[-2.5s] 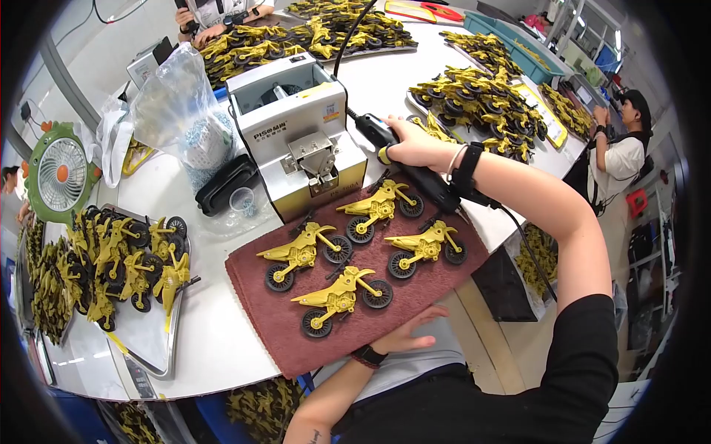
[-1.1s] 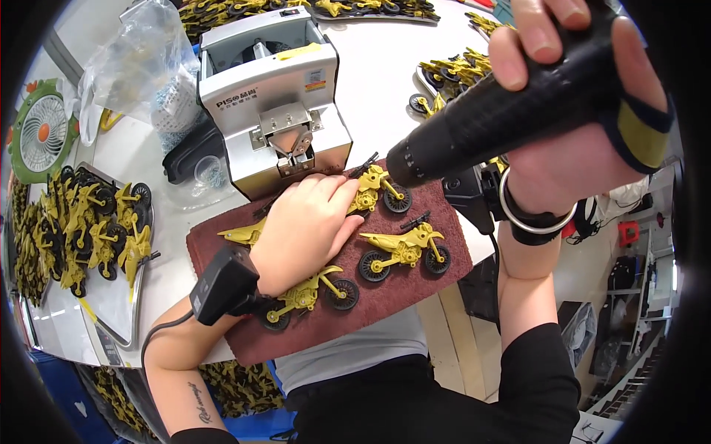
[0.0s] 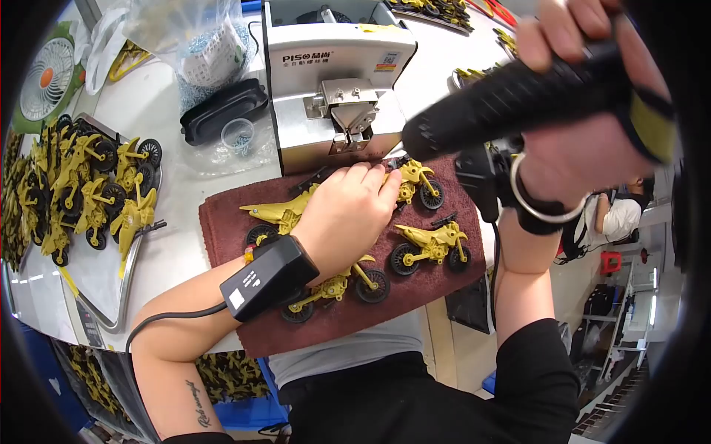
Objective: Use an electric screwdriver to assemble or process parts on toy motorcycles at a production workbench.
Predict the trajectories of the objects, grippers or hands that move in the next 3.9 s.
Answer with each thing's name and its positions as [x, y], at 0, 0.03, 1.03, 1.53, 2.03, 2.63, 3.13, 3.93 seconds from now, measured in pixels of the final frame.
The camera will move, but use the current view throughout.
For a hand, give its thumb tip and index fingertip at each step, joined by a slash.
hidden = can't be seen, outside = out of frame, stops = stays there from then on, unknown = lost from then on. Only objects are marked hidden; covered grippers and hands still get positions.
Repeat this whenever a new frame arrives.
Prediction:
black electric screwdriver: [528, 98] [540, 115] [544, 159] [577, 43] [531, 35] [436, 45] [538, 162] [540, 160]

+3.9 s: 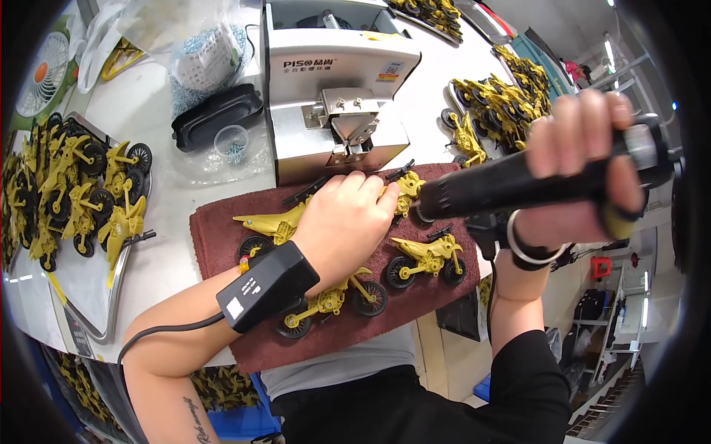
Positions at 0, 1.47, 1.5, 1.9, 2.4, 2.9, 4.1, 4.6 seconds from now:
black electric screwdriver: [544, 178] [524, 141] [523, 141] [524, 142] [526, 144] [525, 143] [508, 123] [501, 129]
right hand: [622, 186]/[617, 127] [566, 124]/[565, 82] [566, 125]/[566, 83] unknown

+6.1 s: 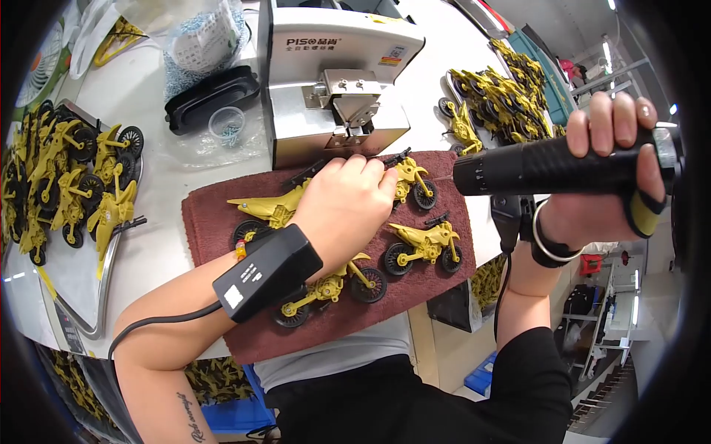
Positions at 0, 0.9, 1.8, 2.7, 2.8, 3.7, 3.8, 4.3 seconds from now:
black electric screwdriver: [561, 165] [456, 55] [543, 174] [477, 71] [456, 49] [511, 91] [491, 63] [502, 132]
left hand: [379, 203]/[386, 175] [376, 202]/[383, 174] [377, 204]/[386, 176] [447, 274]/[444, 197] [437, 281]/[441, 203] [435, 277]/[435, 204] [434, 276]/[436, 202] [436, 272]/[432, 207]

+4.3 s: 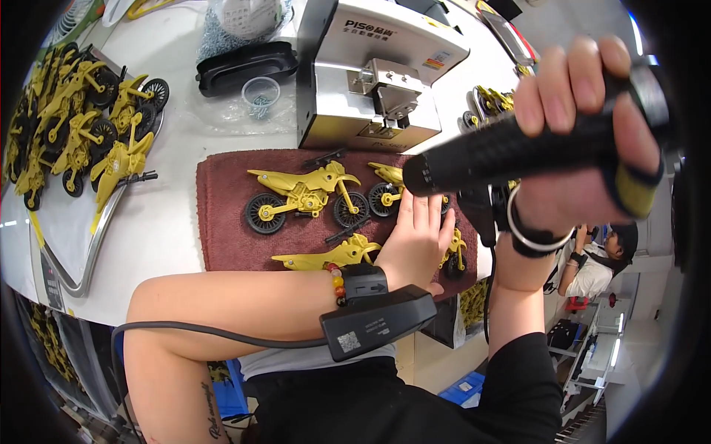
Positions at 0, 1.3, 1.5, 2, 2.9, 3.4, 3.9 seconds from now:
black electric screwdriver: [533, 142] [533, 81] [519, 60] [526, 121] [518, 116] [514, 120] [506, 60]
left hand: [435, 278]/[441, 214] [431, 261]/[446, 202] [436, 273]/[448, 205] [438, 280]/[445, 207] [439, 262]/[437, 208] [441, 268]/[445, 209] [441, 270]/[456, 207]

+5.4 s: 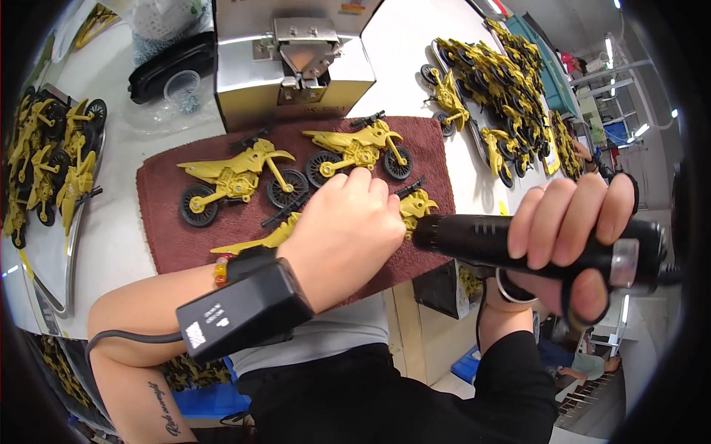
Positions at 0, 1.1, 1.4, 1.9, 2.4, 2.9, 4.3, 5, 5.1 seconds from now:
black electric screwdriver: [539, 244] [438, 49] outside [557, 198] [555, 194] [544, 194] [546, 182] [550, 166] [573, 166]
yellow toy motorcycle: [407, 213] [404, 211] [403, 212] [404, 211] [403, 210] [402, 209] [405, 212] [414, 206] [422, 190]
left hand: [379, 240]/[388, 202] [375, 230]/[377, 211] [376, 232]/[381, 205] [378, 236]/[382, 201] [374, 233]/[382, 199] [374, 232]/[379, 200] [378, 235]/[382, 202] [384, 225]/[388, 197] [393, 210]/[398, 185]

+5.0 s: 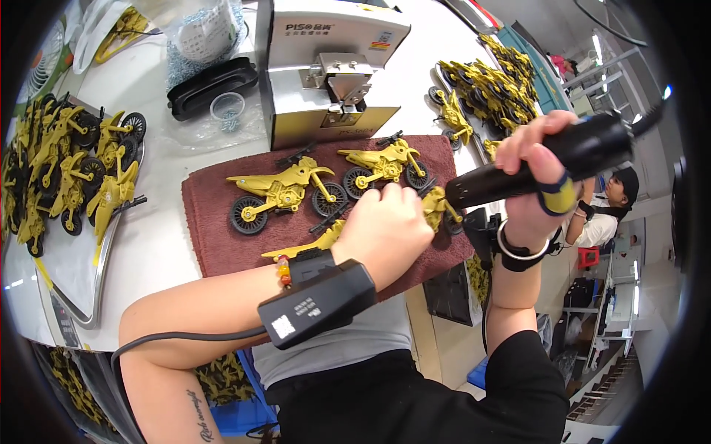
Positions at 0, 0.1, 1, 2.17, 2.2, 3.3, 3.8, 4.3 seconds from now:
black electric screwdriver: [539, 162] [555, 159] [469, 47] [550, 141] [563, 160] [546, 215] [571, 181] [431, 55]
yellow toy motorcycle: [431, 210] [438, 195] [435, 212] [426, 210] [427, 210] [420, 211] [424, 210] [407, 222]
left hand: [406, 230]/[407, 204] [413, 215]/[416, 193] [410, 236]/[412, 205] [402, 234]/[403, 204] [400, 235]/[403, 204] [395, 238]/[402, 202] [411, 252]/[419, 207] [440, 256]/[451, 207]
right hand: [535, 149]/[549, 119] [554, 147]/[573, 107] unknown

